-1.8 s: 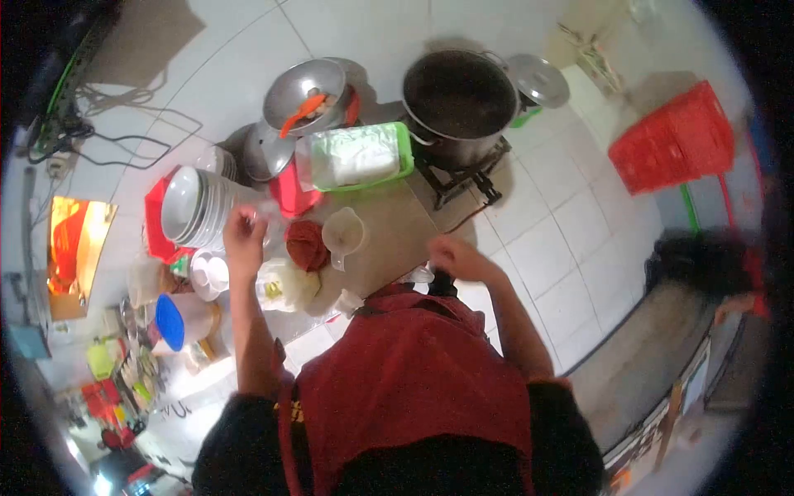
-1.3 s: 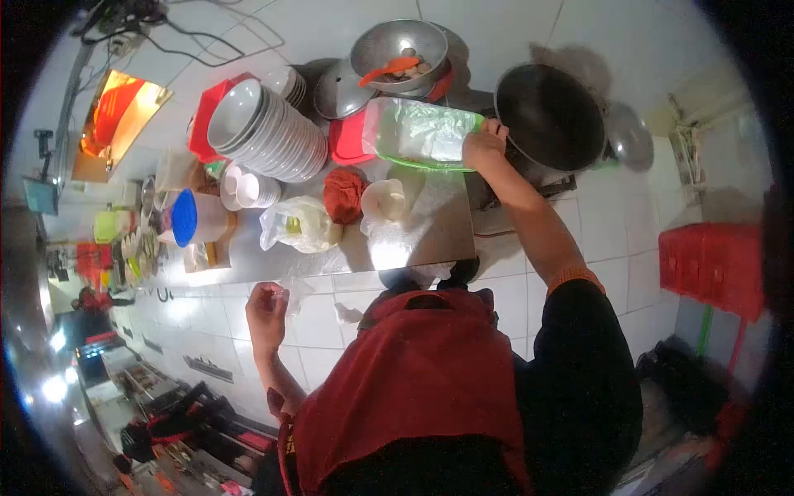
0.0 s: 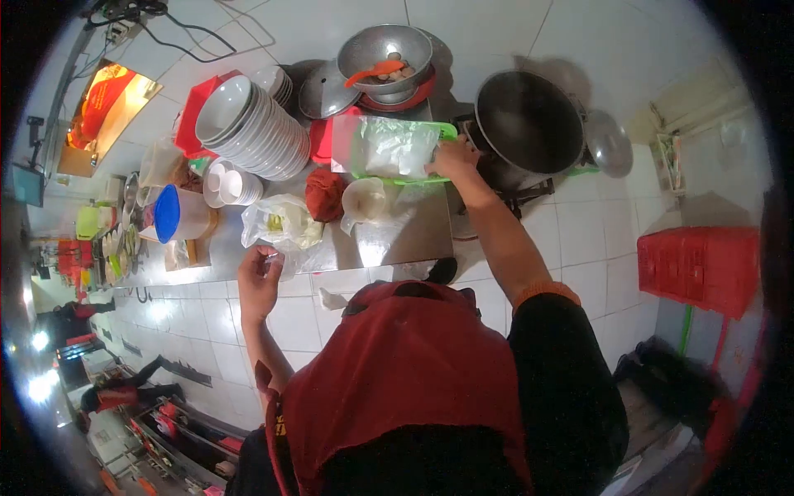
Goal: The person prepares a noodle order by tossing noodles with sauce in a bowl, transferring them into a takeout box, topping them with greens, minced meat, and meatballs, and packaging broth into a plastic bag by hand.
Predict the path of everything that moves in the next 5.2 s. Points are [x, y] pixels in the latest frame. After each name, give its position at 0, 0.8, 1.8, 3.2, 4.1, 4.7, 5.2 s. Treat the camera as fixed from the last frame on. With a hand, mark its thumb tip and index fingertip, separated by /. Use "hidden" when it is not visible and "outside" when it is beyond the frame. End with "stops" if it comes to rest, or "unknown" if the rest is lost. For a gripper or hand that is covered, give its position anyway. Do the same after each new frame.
small clear plastic bag: [285, 262] [261, 211] hidden [250, 301] [179, 352] [184, 321] [202, 323]
stack of large translucent plastic bags: [387, 146] [383, 146] [461, 208] [382, 153] hidden hidden hidden
left hand: [279, 254]/[275, 252] [261, 207]/[260, 200] [399, 159]/[400, 138] [241, 280]/[240, 278] [183, 359]/[179, 358] [184, 326]/[184, 326] [206, 325]/[209, 328]
right hand: [438, 162]/[447, 145] [421, 145]/[433, 138] [510, 171]/[499, 171] [410, 158]/[416, 155] [180, 350]/[179, 346] [185, 315]/[183, 313] [196, 320]/[198, 321]

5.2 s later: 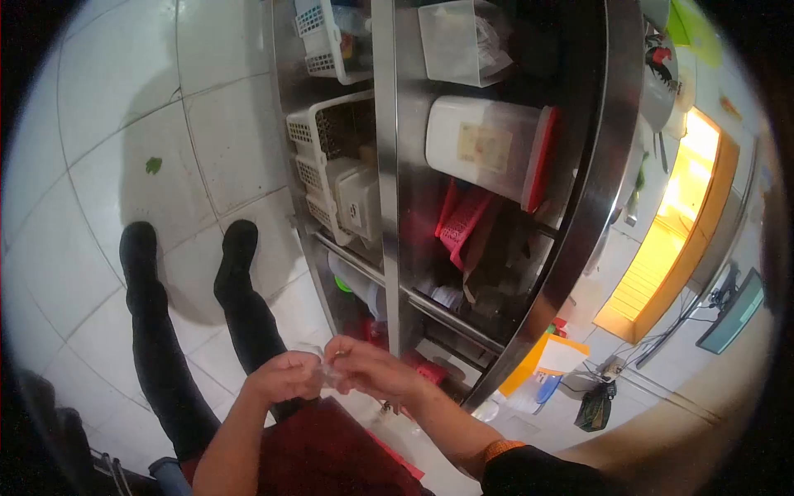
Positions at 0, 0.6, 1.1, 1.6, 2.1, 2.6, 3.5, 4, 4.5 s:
small clear plastic bag: [323, 365] [279, 317] [202, 300] outside outside hidden hidden hidden hidden
left hand: [308, 365]/[300, 376] [280, 310]/[277, 325] [209, 298]/[208, 321] outside outside unknown
right hand: [340, 358]/[330, 357] [455, 224]/[466, 201] [492, 173]/[500, 145] [526, 4]/[525, 16] outside [579, 52]/[583, 58] [573, 67]/[576, 71] stops

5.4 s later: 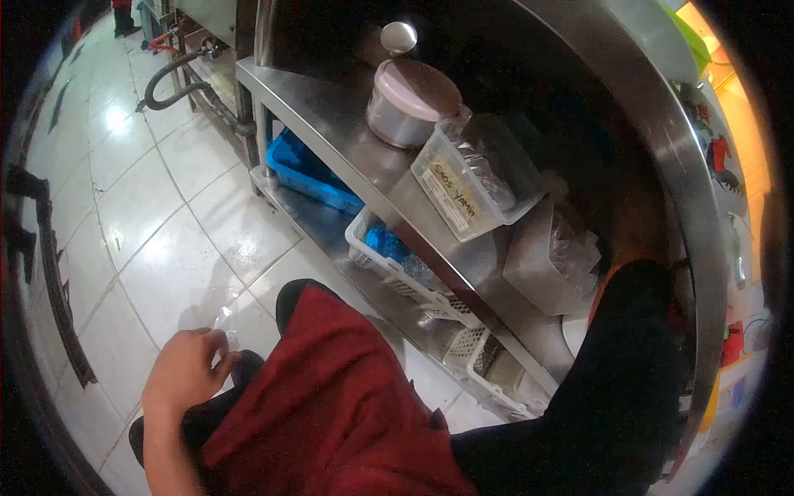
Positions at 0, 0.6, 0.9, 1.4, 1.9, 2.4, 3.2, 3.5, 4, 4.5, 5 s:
small clear plastic bag: [226, 327] [234, 317] [264, 319] [279, 480] hidden hidden hidden hidden hidden hidden hidden
left hand: [233, 356]/[220, 355] [239, 359]/[223, 358] [259, 334]/[241, 334] [271, 437]/[263, 448] unknown
right hand: [632, 179]/[633, 170] [636, 162]/[636, 153] [619, 144]/[620, 134] [606, 235]/[606, 222] unknown

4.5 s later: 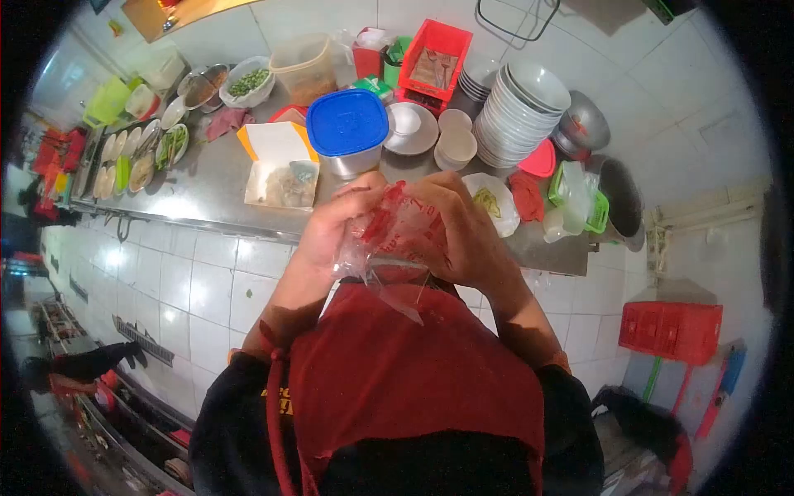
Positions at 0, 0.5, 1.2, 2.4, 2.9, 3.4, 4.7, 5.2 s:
small clear plastic bag: [387, 280] [365, 245] hidden [429, 263] [394, 256] [347, 229] [375, 226] [401, 236]
red-printed packet of plastic bags: [399, 228] [368, 209] [400, 196] [417, 204] [393, 187] [361, 172] [411, 218] [434, 233]
left hand: [376, 195]/[382, 202] [363, 163]/[367, 180] [400, 189]/[406, 170] [409, 166]/[434, 160] [401, 183]/[423, 176] [358, 172]/[386, 156] [415, 176]/[437, 183] [444, 186]/[461, 186]
right hand: [402, 240]/[412, 188] [381, 197]/[388, 179] [408, 173]/[411, 161] [429, 172]/[435, 164] [414, 173]/[418, 159] [409, 133]/[414, 131] [450, 217]/[449, 197] [456, 226]/[465, 211]

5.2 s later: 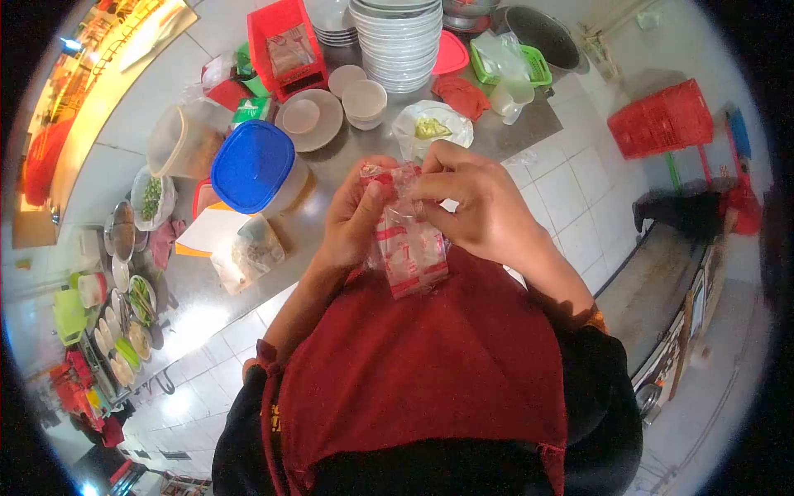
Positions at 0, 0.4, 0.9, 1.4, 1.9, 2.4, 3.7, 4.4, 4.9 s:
small clear plastic bag: [375, 257] [375, 260] [375, 261] [386, 271] [391, 260] hidden hidden [508, 33] [544, 33]
red-printed packet of plastic bags: [404, 232] [408, 235] [408, 239] [410, 242] [420, 240] [404, 245] [502, 61] stops
clear plastic bag: hidden hidden hidden hidden [424, 217] [435, 199] [532, 38] [512, 29] [529, 9]
left hand: [378, 177]/[395, 160] [375, 177]/[388, 163] [374, 185]/[387, 169] [393, 200]/[395, 179] [393, 190]/[397, 179] [409, 211]/[408, 201] [509, 35]/[492, 28] [504, 13]/[502, 17] [533, 7]/[530, 5]
right hand: [420, 209]/[418, 189] [416, 213]/[413, 195] [420, 217]/[417, 204] [418, 219]/[421, 198] [430, 195]/[436, 186] [457, 164]/[460, 160] [550, 45]/[548, 49] [527, 39]/[528, 50] [548, 17]/[540, 15]

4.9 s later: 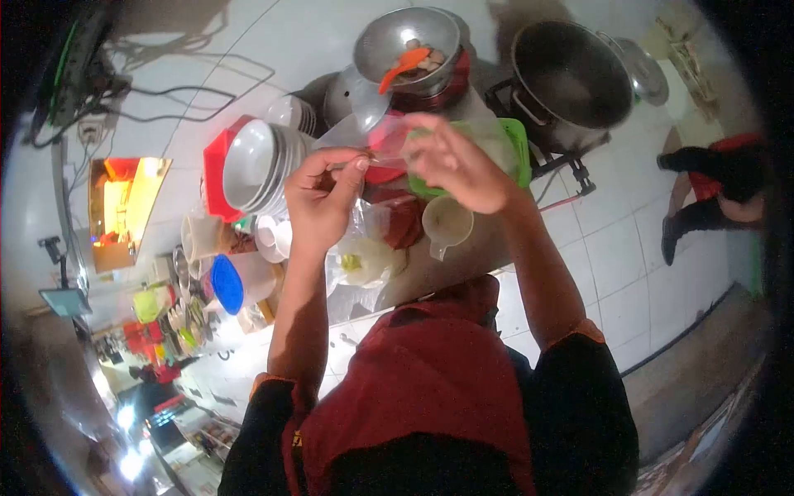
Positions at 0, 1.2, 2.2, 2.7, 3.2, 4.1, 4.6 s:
small clear plastic bag: [362, 226] [304, 363] [325, 351] [332, 356] [320, 360] [334, 345] [342, 339]
clear plastic bag: [388, 139] [385, 222] stops
left hand: [360, 161]/[361, 152] [301, 350]/[293, 339] [323, 344]/[321, 339] [322, 358]/[319, 354] [313, 361]/[311, 347] [323, 345]/[330, 348] [334, 330]/[326, 326]
right hand: [414, 151]/[419, 137] [299, 357]/[309, 357] [324, 356]/[328, 352] [336, 345]/[338, 343] [315, 364]/[320, 361] [343, 335]/[346, 330] [341, 342]/[354, 327]

